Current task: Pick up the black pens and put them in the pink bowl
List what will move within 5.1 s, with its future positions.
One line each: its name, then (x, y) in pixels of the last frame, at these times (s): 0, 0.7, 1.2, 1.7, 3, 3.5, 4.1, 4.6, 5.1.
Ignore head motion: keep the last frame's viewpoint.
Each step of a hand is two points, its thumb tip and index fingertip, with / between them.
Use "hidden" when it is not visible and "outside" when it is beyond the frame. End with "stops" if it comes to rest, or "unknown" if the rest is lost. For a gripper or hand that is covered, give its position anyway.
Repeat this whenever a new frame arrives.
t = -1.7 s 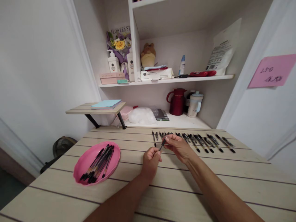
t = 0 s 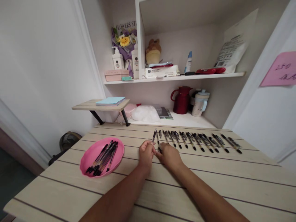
black pen: (153, 139) (164, 144) (163, 144) (162, 145) hidden hidden hidden hidden hidden
black pen: (157, 136) (157, 136) (157, 136) (157, 136) (157, 136) (158, 137) (151, 142) (150, 146) (153, 151)
clear and black pen cap: (160, 149) (175, 131) (172, 133) (168, 139) hidden hidden hidden hidden hidden
left hand: (154, 143)/(153, 146) (161, 149)/(161, 152) (161, 149)/(161, 151) (161, 150)/(161, 152) (111, 144)/(111, 144) (159, 137)/(156, 135) (154, 142)/(153, 143) (151, 149)/(150, 146) (155, 154)/(154, 151)
right hand: (157, 153)/(160, 150) (174, 130)/(175, 131) (171, 133)/(170, 132) (165, 138)/(165, 139) (161, 153)/(164, 158) (161, 152)/(164, 158) (162, 148)/(164, 151) (159, 137)/(160, 138) (161, 151)/(162, 153)

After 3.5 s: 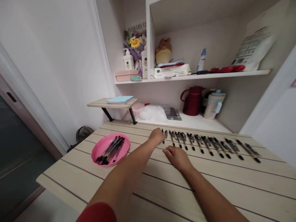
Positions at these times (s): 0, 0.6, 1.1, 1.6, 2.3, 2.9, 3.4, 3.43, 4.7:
black pen: (163, 136) (156, 140) (153, 144) (156, 149) (161, 155) (162, 156) (163, 155) (163, 155) (164, 152)
left hand: (164, 136)/(162, 134) (159, 141)/(157, 142) (155, 147)/(154, 144) (158, 151)/(158, 148) (163, 157)/(163, 156) (163, 159)/(164, 158) (163, 158)/(164, 157) (163, 158)/(164, 156) (166, 156)/(163, 155)
right hand: (165, 150)/(168, 157) (167, 147)/(168, 150) (164, 136)/(165, 137) (166, 150)/(166, 152) (178, 143)/(179, 143) (176, 144)/(177, 144) (174, 145)/(176, 146) (175, 145)/(176, 146) (175, 143)/(174, 142)

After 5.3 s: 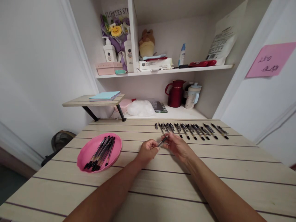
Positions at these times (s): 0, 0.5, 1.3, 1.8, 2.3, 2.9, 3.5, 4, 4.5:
black pen: (159, 145) (158, 145) (157, 145) (149, 141) (146, 139) (159, 147) (159, 146) (144, 132) hidden
clear and black pen cap: (156, 126) (156, 126) (156, 126) (156, 126) (163, 127) (173, 130) (166, 138) (150, 125) hidden
small silver pen tip: (168, 136) (167, 137) (166, 138) (153, 128) (148, 126) (166, 137) hidden hidden hidden
left hand: (160, 149)/(158, 148) (160, 149)/(157, 148) (159, 149)/(156, 148) (152, 144)/(149, 142) (148, 137)/(147, 141) (161, 147)/(162, 153) (159, 150)/(161, 153) (143, 135)/(146, 132) (99, 149)/(99, 149)
right hand: (168, 134)/(166, 136) (167, 137)/(166, 136) (166, 138)/(167, 137) (164, 127)/(163, 130) (147, 121)/(148, 120) (173, 132)/(173, 130) (162, 141)/(166, 144) (161, 147)/(161, 148) (160, 150)/(159, 150)

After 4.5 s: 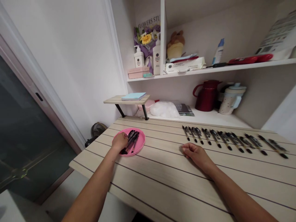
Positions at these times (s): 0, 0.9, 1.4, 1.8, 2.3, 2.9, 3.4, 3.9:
black pen: (186, 133) (181, 136) (167, 145) (169, 146) (172, 147) (174, 150) stops
left hand: (127, 139)/(127, 138) (174, 142)/(173, 142) (169, 139)/(170, 138) (171, 138)/(173, 139) (175, 140)/(178, 142) (178, 145)/(182, 147) (178, 145)/(180, 149) (179, 145)/(179, 151)
right hand: (182, 150)/(182, 150) (182, 139)/(183, 143) (190, 135)/(190, 137) (190, 132)/(190, 133) (184, 133)/(183, 133) (181, 136)/(182, 137) (181, 137)/(180, 137) (181, 139)/(180, 139)

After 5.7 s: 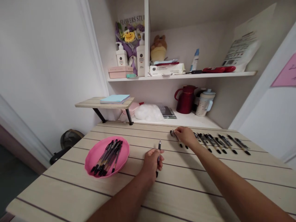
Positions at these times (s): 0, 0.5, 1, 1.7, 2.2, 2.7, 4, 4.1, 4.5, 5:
black pen: (158, 159) (159, 159) (164, 159) (170, 160) (169, 160) (129, 135) hidden hidden hidden hidden
black pen: (178, 140) (178, 140) (178, 140) (178, 140) (178, 140) (178, 140) (170, 144) (164, 146) (157, 151) (159, 150)
clear and black pen cap: (172, 134) (168, 132) (182, 141) (182, 150) (178, 152) (136, 128) hidden hidden hidden hidden
small silver pen tip: (160, 142) (161, 142) (171, 146) hidden hidden hidden hidden hidden hidden hidden
left hand: (160, 151)/(163, 153) (161, 150)/(163, 152) (168, 157)/(170, 157) (172, 165)/(174, 165) (171, 166)/(173, 168) (130, 139)/(131, 134) (165, 152)/(162, 149) (160, 147)/(159, 146) (156, 147)/(157, 146) (160, 148)/(160, 147)
right hand: (173, 132)/(174, 135) (168, 136)/(168, 135) (178, 143)/(179, 144) (179, 153)/(180, 152) (174, 155)/(177, 158) (170, 162)/(169, 162) (174, 147)/(175, 149) (165, 152)/(166, 158) (183, 138)/(182, 138) (180, 138)/(180, 139)

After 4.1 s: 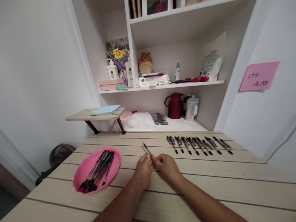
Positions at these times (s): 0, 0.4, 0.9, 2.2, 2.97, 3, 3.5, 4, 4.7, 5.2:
black pen: (150, 154) (145, 160) (146, 159) (163, 171) stops
left hand: (150, 155)/(149, 154) (147, 155)/(148, 154) (149, 156)/(151, 155) (166, 170)/(170, 174) stops
right hand: (156, 160)/(156, 166) (172, 144)/(172, 144) (171, 144)/(170, 144) (168, 154)/(168, 156) (169, 155)/(167, 153) (169, 155)/(166, 152) (168, 157)/(169, 159) (168, 157)/(170, 159) (169, 158)/(167, 157) (168, 160)/(166, 156)

